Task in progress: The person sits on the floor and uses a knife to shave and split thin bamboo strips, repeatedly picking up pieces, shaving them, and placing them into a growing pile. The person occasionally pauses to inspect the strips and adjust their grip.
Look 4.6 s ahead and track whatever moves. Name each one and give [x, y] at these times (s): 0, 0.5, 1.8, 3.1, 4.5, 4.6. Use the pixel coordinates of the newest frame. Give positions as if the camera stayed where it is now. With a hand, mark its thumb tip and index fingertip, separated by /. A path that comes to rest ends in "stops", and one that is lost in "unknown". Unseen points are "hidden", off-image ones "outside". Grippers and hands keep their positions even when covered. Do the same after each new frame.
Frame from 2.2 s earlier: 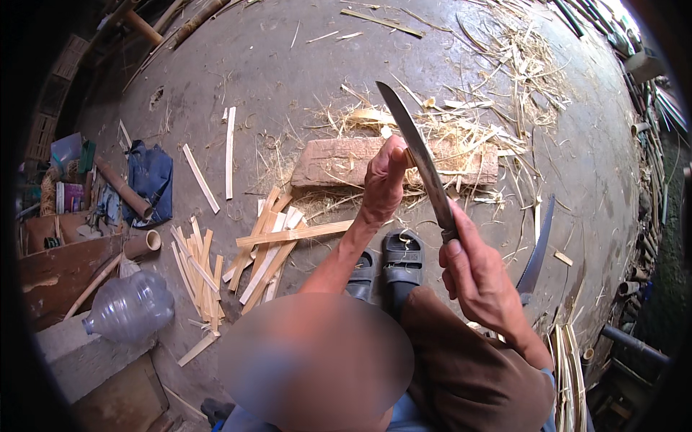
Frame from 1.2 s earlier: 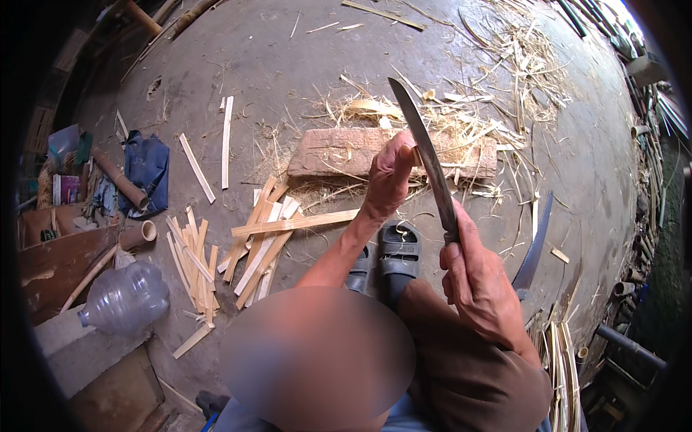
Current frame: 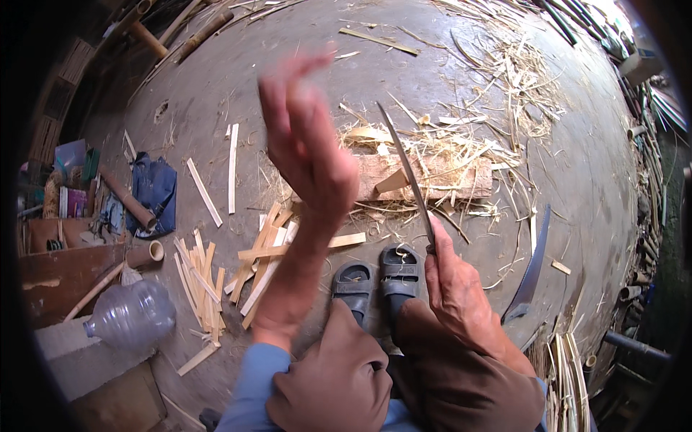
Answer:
long knife with wooden handle: [411, 178] [415, 188] [426, 194] [429, 221] [378, 184] [377, 186]
flat bamboo strip: [393, 181] [391, 186] [411, 157] [413, 215] [378, 153] [379, 157]
left hand: [317, 104]/[339, 72] [460, 112]/[448, 101] [433, 163]/[423, 144] [439, 198]/[424, 198] [397, 125]/[399, 128] [394, 121]/[386, 133]
right hand: [428, 263]/[431, 214] [429, 257]/[430, 212] [432, 241]/[434, 203] [441, 257]/[445, 259] [392, 222]/[395, 221] [392, 219]/[394, 215]

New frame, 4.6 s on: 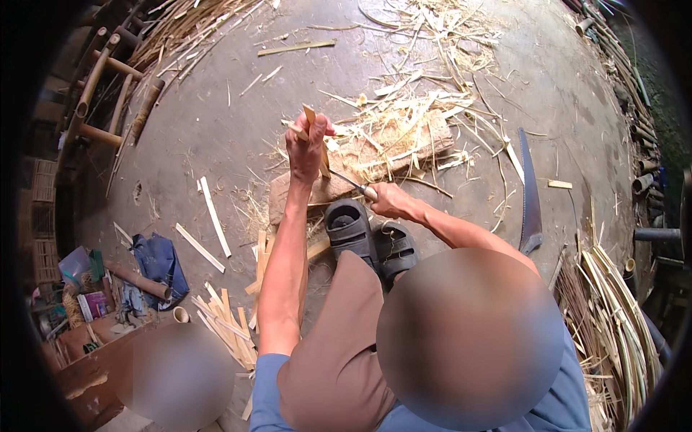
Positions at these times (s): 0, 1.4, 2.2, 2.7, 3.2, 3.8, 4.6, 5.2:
long knife with wooden handle: [344, 179] [347, 202] [349, 215] [387, 203] [393, 204] [386, 211] [369, 186] [369, 186]
flat bamboo strip: [322, 154] [282, 212] [303, 215] [260, 241] [217, 324] hidden hidden hidden
bamboo strip split lengthwise: hidden [294, 130] [294, 130] [294, 130] [294, 130] [297, 120] [387, 216] [367, 213]
left hand: [320, 117]/[321, 130] [260, 218]/[254, 209] [298, 216]/[292, 212] [251, 242]/[250, 235] [217, 289]/[200, 288] [297, 148]/[290, 144] [376, 248]/[384, 260] [372, 239]/[371, 229]
right hand: [370, 203]/[372, 200] [369, 227]/[374, 219] [383, 236]/[393, 232] [403, 224]/[412, 225] [409, 224]/[418, 225] [408, 237]/[414, 234] [402, 128]/[386, 150] [373, 128]/[353, 152]

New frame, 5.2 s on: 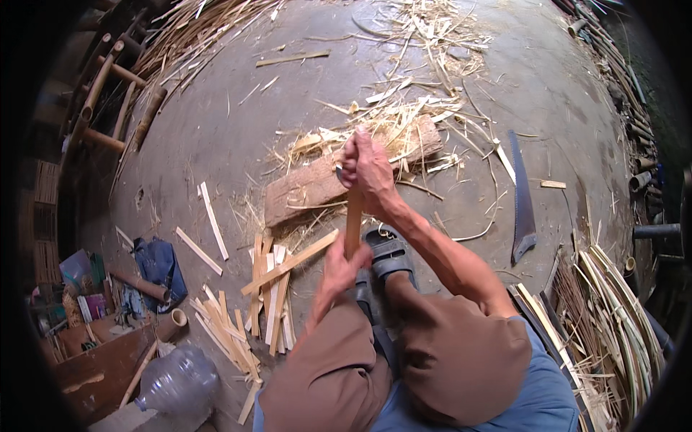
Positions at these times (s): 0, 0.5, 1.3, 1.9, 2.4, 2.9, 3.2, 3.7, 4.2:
long knife with wooden handle: [341, 173] [378, 199] [326, 158] [328, 162] [328, 166] [317, 170] [326, 159] [332, 159] [335, 172]
bamboo strip split lengthwise: [355, 211] [276, 178] [312, 167] [316, 169] [319, 170] [311, 171] [318, 164] [310, 176] [309, 179]
left hand: [363, 239]/[363, 230] [274, 166]/[266, 156] [309, 163]/[328, 172] [313, 162]/[333, 169] [318, 165]/[337, 171] [315, 168]/[330, 178] [316, 161]/[338, 171] [223, 142]/[231, 111] [348, 85]/[340, 77]
right hand: [361, 132]/[343, 155] [399, 226]/[403, 215] [363, 203]/[352, 180] [365, 203]/[351, 182] [363, 215]/[353, 184] [356, 224]/[342, 184] [362, 215]/[352, 182] [369, 213]/[358, 180] [368, 214]/[356, 176]

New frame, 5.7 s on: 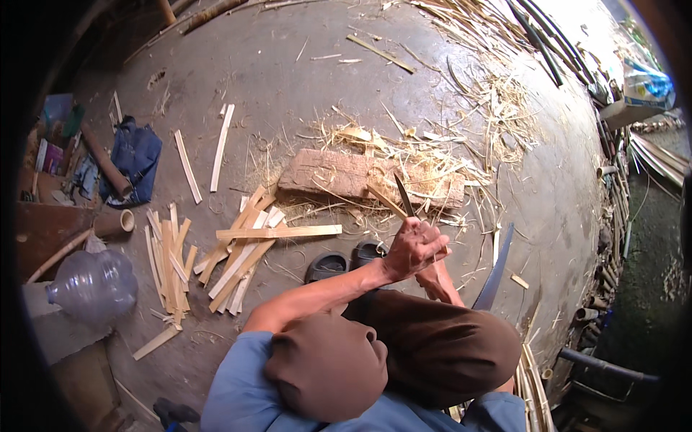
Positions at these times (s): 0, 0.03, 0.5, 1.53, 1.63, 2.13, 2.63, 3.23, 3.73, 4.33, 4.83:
long knife with wooden handle: [407, 203] [407, 202] [403, 203] [373, 177] [375, 180] [393, 202] [363, 214] [392, 238] [369, 215] [383, 219] [351, 210]
bamboo strip split lengthwise: [394, 206] [393, 205] [397, 206] [389, 198] [384, 196] [399, 190] [341, 179] [330, 178] [331, 175] [325, 166] [312, 170]
left hand: [447, 251]/[447, 238] [448, 253]/[448, 240] [452, 254]/[453, 240] [445, 236]/[439, 223] [443, 233]/[431, 222] [466, 204]/[441, 206] [296, 164]/[311, 170] [286, 159]/[298, 167] [296, 155]/[304, 164] [292, 141]/[290, 133] [291, 151]/[301, 160]
right hand: [412, 258]/[409, 256] [413, 258]/[410, 256] [411, 253]/[409, 252] [396, 233]/[397, 235] [395, 234]/[396, 235] [399, 236]/[402, 238] [375, 241]/[378, 241] [394, 254]/[395, 260] [377, 234]/[378, 241] [386, 240]/[384, 249] [374, 250]/[380, 254]

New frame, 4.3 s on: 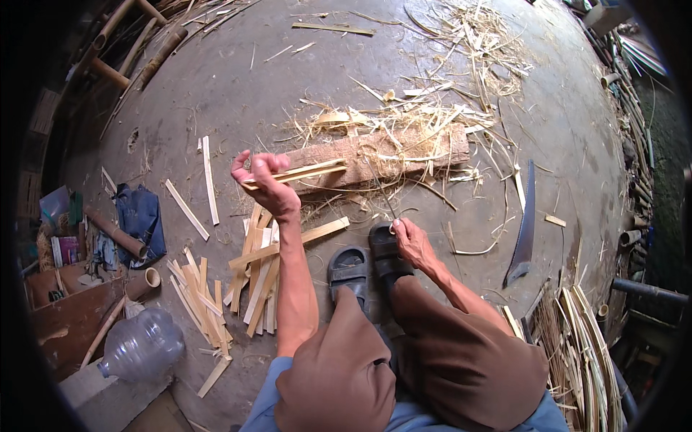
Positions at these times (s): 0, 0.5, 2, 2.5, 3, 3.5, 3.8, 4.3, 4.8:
long knife with wooden handle: [387, 202] [349, 205] [372, 184] [368, 201] [360, 193] [383, 188] [385, 199] stops
bamboo strip split lengthwise: [299, 173] [293, 178] [303, 170] [314, 174] [311, 173] [222, 234] [286, 237] [298, 227] [303, 243]
left hand: [256, 160]/[252, 153] [264, 168]/[280, 172] [285, 164]/[295, 170] [298, 168]/[306, 177] [295, 166]/[305, 177] [185, 223]/[212, 210] [236, 213]/[265, 212] [253, 211]/[272, 211] [245, 211]/[275, 207]
right hand: [397, 222]/[399, 232] [386, 238]/[394, 239] [395, 216]/[403, 219] [392, 229]/[397, 236] [384, 218]/[388, 226] [402, 217]/[411, 224] [337, 249]/[334, 203] [345, 258]/[349, 253] [346, 268]/[359, 283]

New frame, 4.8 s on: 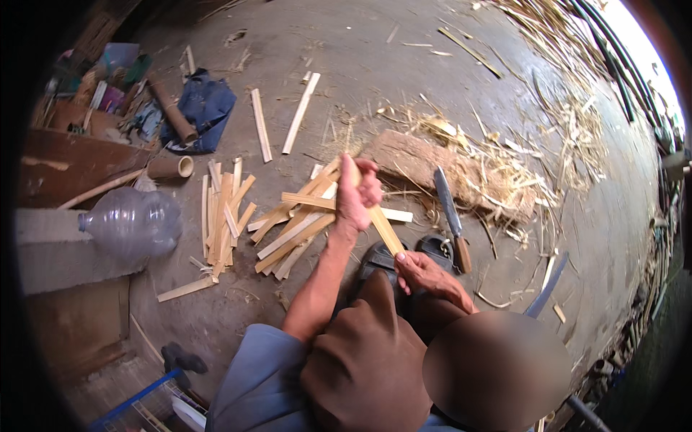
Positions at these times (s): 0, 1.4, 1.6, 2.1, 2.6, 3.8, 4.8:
long knife with wooden handle: [452, 216] [452, 216] [452, 216] [456, 217] [450, 216] [466, 212] [444, 202]
bamboo strip split lengthwise: [375, 213] [391, 198] [363, 197] [219, 196] hidden hidden hidden
pale thin bamboo strip: [262, 125] [262, 125] [262, 125] [262, 125] [260, 117] [447, 144] [489, 177]
left hand: [347, 154]/[377, 167] [377, 157]/[377, 152] [363, 174]/[371, 173] [264, 168]/[253, 166] [265, 142]/[263, 143] [412, 109]/[410, 104] [431, 130]/[435, 149]
right hand: [401, 255]/[401, 274] [408, 247]/[407, 268] [409, 234]/[402, 245] [459, 250]/[467, 242] [456, 250]/[463, 244] [455, 242]/[456, 240] [445, 229]/[441, 233]

